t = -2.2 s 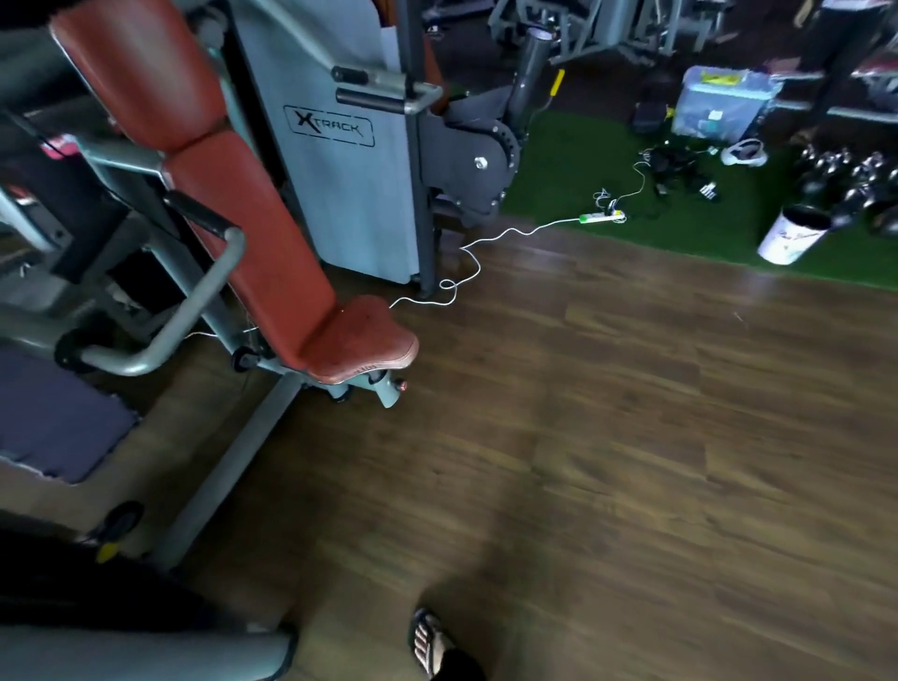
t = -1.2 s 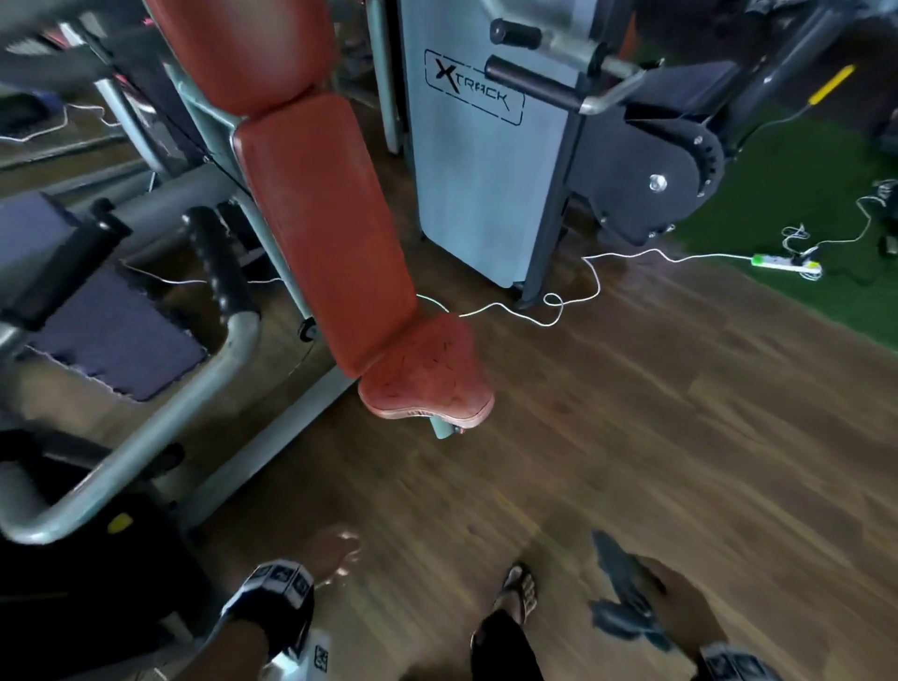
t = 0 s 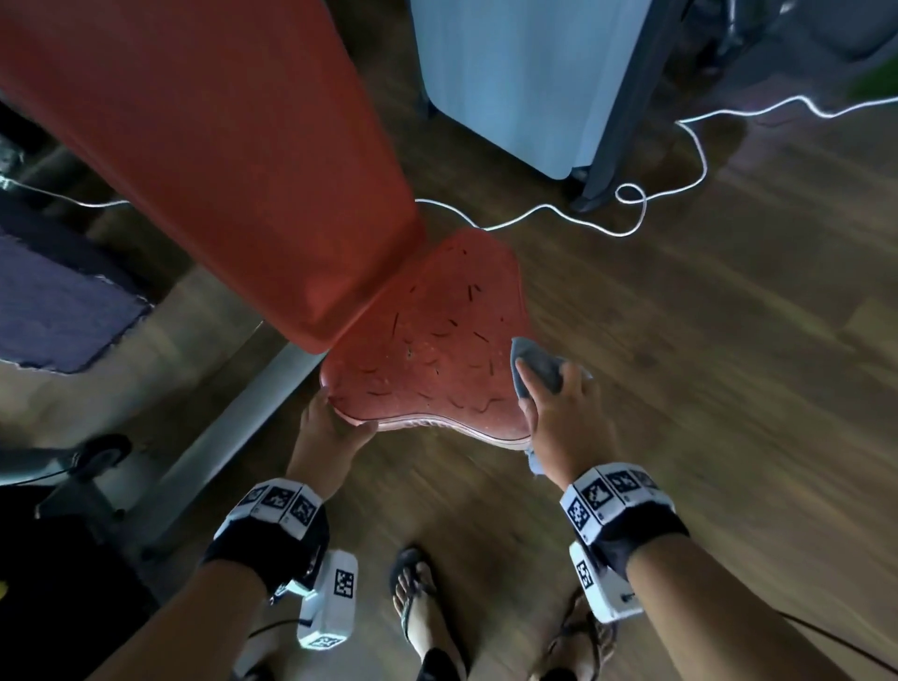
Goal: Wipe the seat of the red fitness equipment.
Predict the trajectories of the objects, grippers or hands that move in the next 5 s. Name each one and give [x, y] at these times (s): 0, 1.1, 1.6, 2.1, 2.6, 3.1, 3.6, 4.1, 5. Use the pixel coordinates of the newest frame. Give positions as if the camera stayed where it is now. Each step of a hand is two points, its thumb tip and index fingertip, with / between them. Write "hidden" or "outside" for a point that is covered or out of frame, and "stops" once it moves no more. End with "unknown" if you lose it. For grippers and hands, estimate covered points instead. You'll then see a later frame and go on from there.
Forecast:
gray cloth rag: [535, 376] [505, 365] [491, 365] [496, 375] [513, 410] [493, 404] [475, 398] [452, 397] [434, 384]
left hand: [381, 424]/[347, 391] [392, 419]/[328, 382] stops
right hand: [522, 402]/[520, 365] [505, 397]/[488, 358] [492, 387]/[471, 360] [500, 398]/[478, 370] [509, 449]/[493, 411] [516, 447]/[478, 418] [501, 429]/[466, 410] [476, 433]/[448, 409] [439, 416]/[422, 388]

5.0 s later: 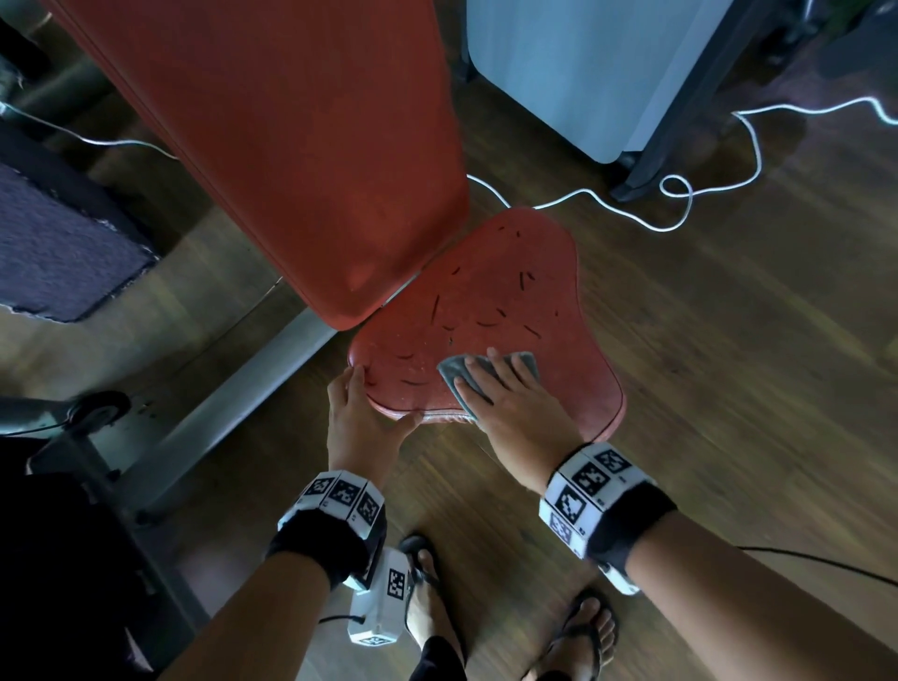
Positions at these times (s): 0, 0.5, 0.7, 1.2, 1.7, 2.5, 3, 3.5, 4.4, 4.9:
gray cloth rag: [480, 379] [475, 376] [542, 380] [539, 375] [550, 382] [552, 365] [555, 362] [549, 378] [567, 461] [564, 457]
right hand: [485, 416]/[464, 381] [481, 404]/[452, 365] [543, 455]/[520, 369] [535, 399]/[523, 365] [548, 380]/[536, 350] [547, 352]/[549, 316] [549, 350]/[551, 314] [540, 374]/[540, 332] [578, 434]/[624, 401] [578, 430]/[627, 399]

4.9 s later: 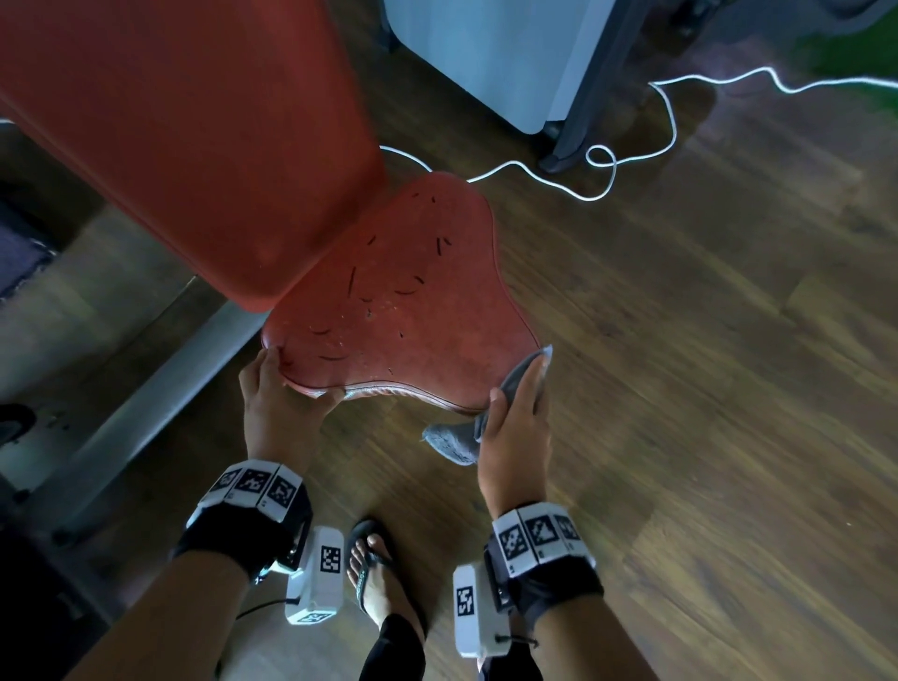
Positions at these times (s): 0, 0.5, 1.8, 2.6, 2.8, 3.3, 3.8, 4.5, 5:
gray cloth rag: [485, 417] [513, 390] [516, 365] [497, 321] [496, 312] [490, 268] [465, 232] [470, 306] [463, 296]
right hand: [496, 389]/[543, 354] [525, 333]/[529, 296] [506, 317]/[504, 287] [481, 300]/[487, 238] [484, 287]/[493, 225] [478, 224]/[477, 180] [444, 180]/[424, 160] [459, 280]/[454, 243] [450, 270]/[441, 232]

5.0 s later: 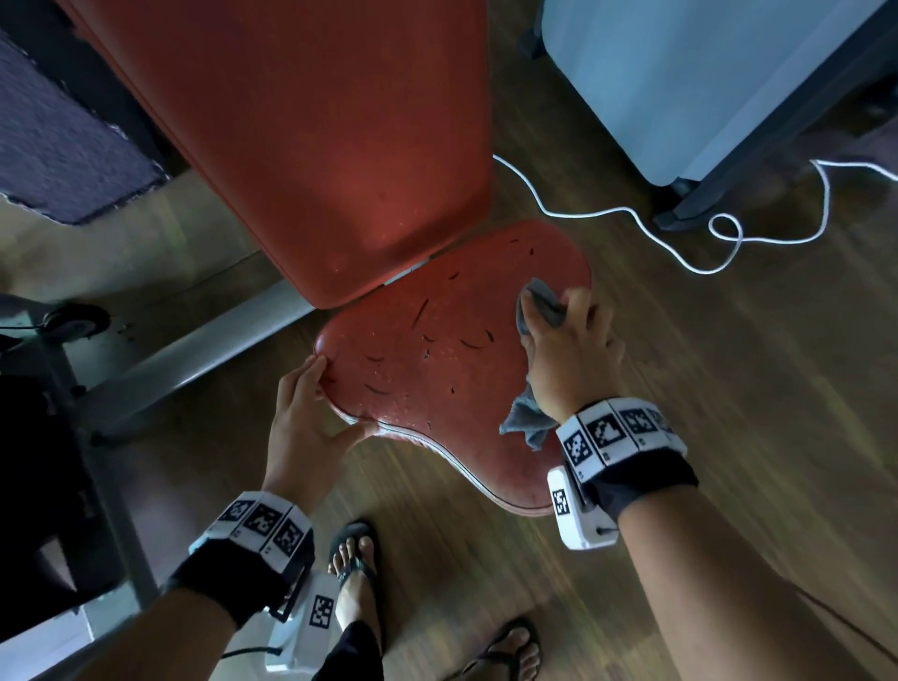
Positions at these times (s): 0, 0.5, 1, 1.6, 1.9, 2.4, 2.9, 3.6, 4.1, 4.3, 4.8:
gray cloth rag: [532, 368] [524, 372] [523, 345] [527, 319] [519, 311] [520, 305] [514, 344] [532, 442] [539, 505] [529, 512] [541, 511]
right hand: [526, 337]/[530, 292] [515, 342]/[525, 294] [517, 308]/[528, 260] [518, 284]/[536, 238] [510, 277]/[518, 231] [510, 274]/[515, 228] [499, 325]/[487, 284] [517, 440]/[527, 389] [567, 477]/[602, 442] [557, 487]/[606, 461] [571, 475]/[620, 447]

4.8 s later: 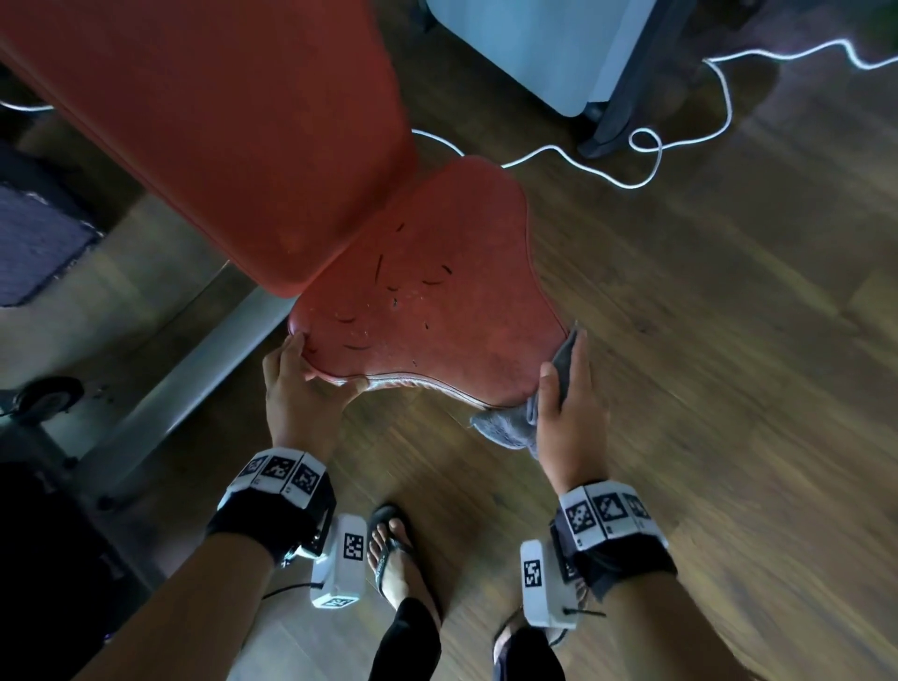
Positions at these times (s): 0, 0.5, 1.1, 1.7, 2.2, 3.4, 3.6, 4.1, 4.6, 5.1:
gray cloth rag: [533, 407] [529, 389] [466, 323] [470, 342] [410, 409] [465, 401] [455, 397] [410, 386] [371, 391] [328, 378]
left hand: [365, 383]/[300, 334] [366, 383]/[299, 330] [344, 363]/[303, 321] [500, 401]/[484, 323] [423, 425]/[396, 373] [474, 419]/[446, 388] [463, 419]/[438, 389] [416, 407]/[395, 384] [371, 404]/[350, 376] [320, 359]/[283, 340]
right hand: [550, 365]/[587, 330] [524, 363]/[558, 326] [426, 344]/[433, 297] [515, 336]/[537, 289] [504, 340]/[532, 287] [502, 347]/[533, 285] [502, 347]/[530, 286] [502, 347]/[530, 284] [502, 347]/[530, 285] [494, 343]/[527, 283]

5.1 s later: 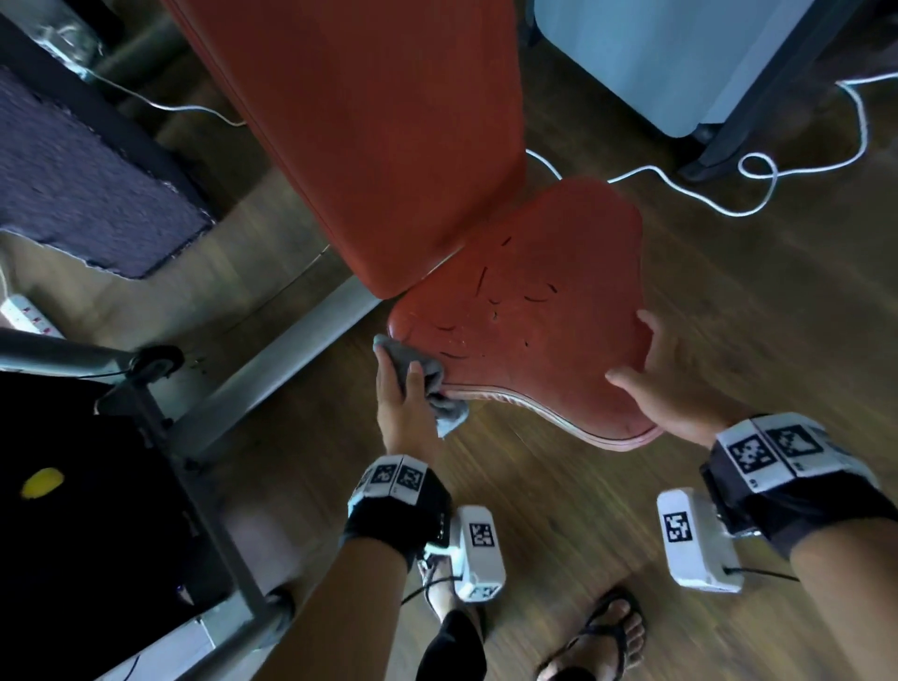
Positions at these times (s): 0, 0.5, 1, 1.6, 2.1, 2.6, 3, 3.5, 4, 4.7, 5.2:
gray cloth rag: [422, 382] [415, 383] [407, 370] [406, 378] [417, 380] [403, 365] [401, 368] [391, 336] [401, 346] [407, 314] [421, 320]
left hand: [419, 363]/[384, 340] [397, 375]/[381, 331] [387, 344]/[383, 311] [392, 338]/[386, 319] [426, 384]/[416, 355] [413, 367]/[410, 351] [411, 383]/[414, 358] [400, 352]/[399, 329] [408, 367]/[410, 339] [417, 330]/[421, 309] [439, 343]/[447, 322]
right hand: [601, 369]/[638, 309] [594, 342]/[643, 295] stops

